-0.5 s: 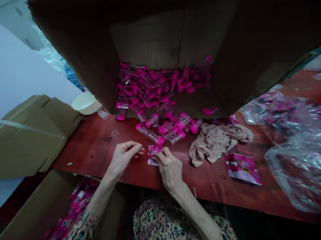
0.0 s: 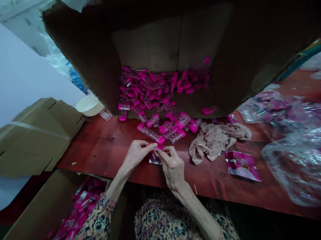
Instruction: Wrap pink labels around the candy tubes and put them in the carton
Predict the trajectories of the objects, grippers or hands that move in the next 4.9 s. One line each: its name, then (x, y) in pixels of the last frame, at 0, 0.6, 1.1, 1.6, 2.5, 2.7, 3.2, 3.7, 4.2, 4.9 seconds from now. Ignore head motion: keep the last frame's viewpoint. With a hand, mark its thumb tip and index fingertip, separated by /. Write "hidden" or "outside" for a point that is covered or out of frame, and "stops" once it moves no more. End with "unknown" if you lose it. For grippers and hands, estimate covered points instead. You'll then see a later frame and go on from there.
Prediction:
pink printed label sleeve: (156, 155) (160, 151) (153, 152) (138, 152) (153, 146) (154, 146) (157, 149) (157, 150) (161, 147) (159, 150)
clear candy tube with pink cap: (156, 137) (156, 137) (156, 137) (157, 134) (175, 149) (179, 149) (180, 148) (182, 148) (181, 149) (179, 151)
left hand: (157, 145)/(155, 149) (165, 152)/(162, 150) (156, 154)/(154, 150) (140, 148)/(138, 148) (152, 143)/(153, 144) (154, 143)/(155, 143) (156, 144)/(157, 144) (156, 144)/(157, 144) (163, 146)/(162, 145) (169, 152)/(165, 146)
right hand: (158, 153)/(155, 152) (169, 151)/(167, 159) (161, 155)/(156, 157) (157, 137)/(153, 133) (176, 151)/(184, 143) (179, 152)/(189, 143) (180, 151)/(190, 143) (182, 150)/(192, 142) (180, 151)/(190, 142) (177, 154)/(189, 144)

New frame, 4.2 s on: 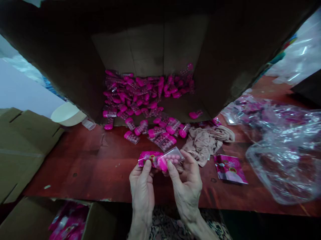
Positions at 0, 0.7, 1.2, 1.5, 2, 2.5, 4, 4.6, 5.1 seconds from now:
pink printed label sleeve: (150, 159) (148, 162) (146, 165) (146, 162) (147, 158) (151, 158) (155, 155) (145, 157) (139, 160)
clear candy tube with pink cap: (171, 159) (168, 162) (169, 165) (166, 167) (166, 169) (162, 171) (168, 170) (159, 167) (156, 170)
left hand: (151, 159)/(151, 157) (158, 164)/(154, 158) (160, 169)/(156, 161) (160, 167)/(156, 161) (155, 166)/(154, 160) (153, 169)/(151, 163) (160, 163)/(163, 163) (152, 166)/(154, 162) (145, 166)/(141, 165)
right hand: (170, 163)/(180, 151) (167, 166)/(179, 153) (168, 169)/(181, 155) (164, 170)/(178, 161) (162, 171)/(177, 166) (160, 172)/(163, 167) (167, 173)/(167, 166) (163, 168)/(158, 171) (158, 172)/(154, 172)

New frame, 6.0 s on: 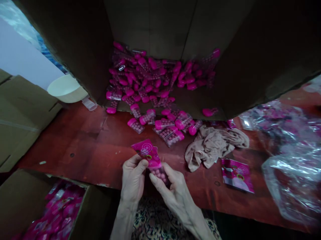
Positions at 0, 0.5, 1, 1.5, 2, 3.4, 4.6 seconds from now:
pink printed label sleeve: (147, 153) (148, 149) (145, 152) (144, 152) (139, 163) (127, 159) (148, 166)
clear candy tube with pink cap: (158, 171) (161, 167) (159, 169) (157, 169) (156, 176) (167, 172) (176, 161)
left hand: (148, 159)/(146, 156) (154, 161)/(154, 158) (152, 163)/(151, 161) (149, 163)/(148, 161) (137, 150)/(148, 153) (113, 144)/(135, 143) (155, 166)/(154, 161)
right hand: (152, 176)/(150, 168) (157, 169)/(156, 177) (155, 171)/(153, 178) (151, 175)/(151, 180) (151, 180)/(153, 186) (161, 177)/(156, 171) (163, 169)/(156, 168)

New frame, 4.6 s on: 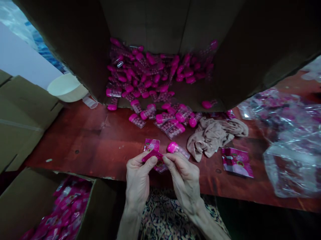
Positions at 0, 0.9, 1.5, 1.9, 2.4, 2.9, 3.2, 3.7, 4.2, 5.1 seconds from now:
pink printed label sleeve: (152, 157) (141, 153) (145, 151) (150, 146) (149, 144) (155, 144) (154, 145) (148, 141) (152, 143) (155, 141)
clear candy tube with pink cap: (178, 151) (177, 150) (168, 161) (172, 161) (169, 158) (170, 160) (168, 162) (161, 157) (162, 159) (166, 158)
left hand: (159, 156)/(157, 152) (133, 146)/(136, 150) (139, 146)/(143, 148) (152, 148)/(150, 146) (158, 148)/(151, 140) (163, 149)/(159, 143) (164, 152)/(160, 144) (155, 147)/(155, 144) (160, 151)/(161, 148) (160, 151)/(165, 149)
right hand: (166, 158)/(160, 158) (177, 151)/(179, 146) (161, 162)/(167, 159) (165, 163)/(171, 158) (164, 160)/(167, 156) (162, 163)/(166, 157) (161, 165)/(163, 158) (157, 165)/(158, 156) (160, 164)/(158, 165) (162, 163)/(159, 164)

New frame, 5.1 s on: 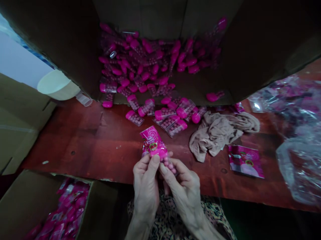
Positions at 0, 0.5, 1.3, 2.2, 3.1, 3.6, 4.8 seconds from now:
pink printed label sleeve: (153, 141) (148, 143) (144, 148) (150, 145) (147, 143) (153, 145) (149, 151)
clear candy tube with pink cap: (165, 161) (162, 162) (159, 165) (163, 165) (159, 161) (164, 163) (159, 171)
left hand: (158, 153)/(164, 150) (154, 150)/(161, 148) (143, 152)/(158, 149) (152, 154)/(163, 150) (149, 154)/(155, 155) (155, 157)/(160, 157) (159, 160)/(166, 162)
right hand: (161, 166)/(159, 166) (160, 164)/(158, 172) (158, 166)/(155, 172) (160, 169)/(164, 147) (158, 164)/(159, 148) (158, 167)/(158, 174) (155, 176)/(151, 177)

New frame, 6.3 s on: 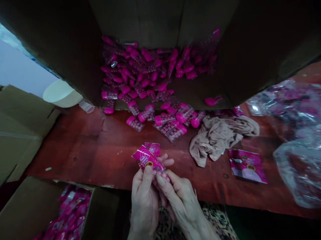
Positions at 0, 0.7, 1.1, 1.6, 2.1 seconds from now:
pink printed label sleeve: (146, 158) (140, 163) (138, 162) (142, 163) (133, 160)
clear candy tube with pink cap: (160, 174) (153, 176) (150, 176) (152, 179) (145, 175)
left hand: (150, 164)/(160, 158) (145, 164)/(156, 161) (139, 162)/(149, 157) (144, 163)/(155, 160) (128, 159)/(142, 157)
right hand: (158, 176)/(159, 194) (150, 175)/(153, 191) (153, 177)/(150, 165) (160, 175)/(153, 176) (152, 177)/(149, 179)

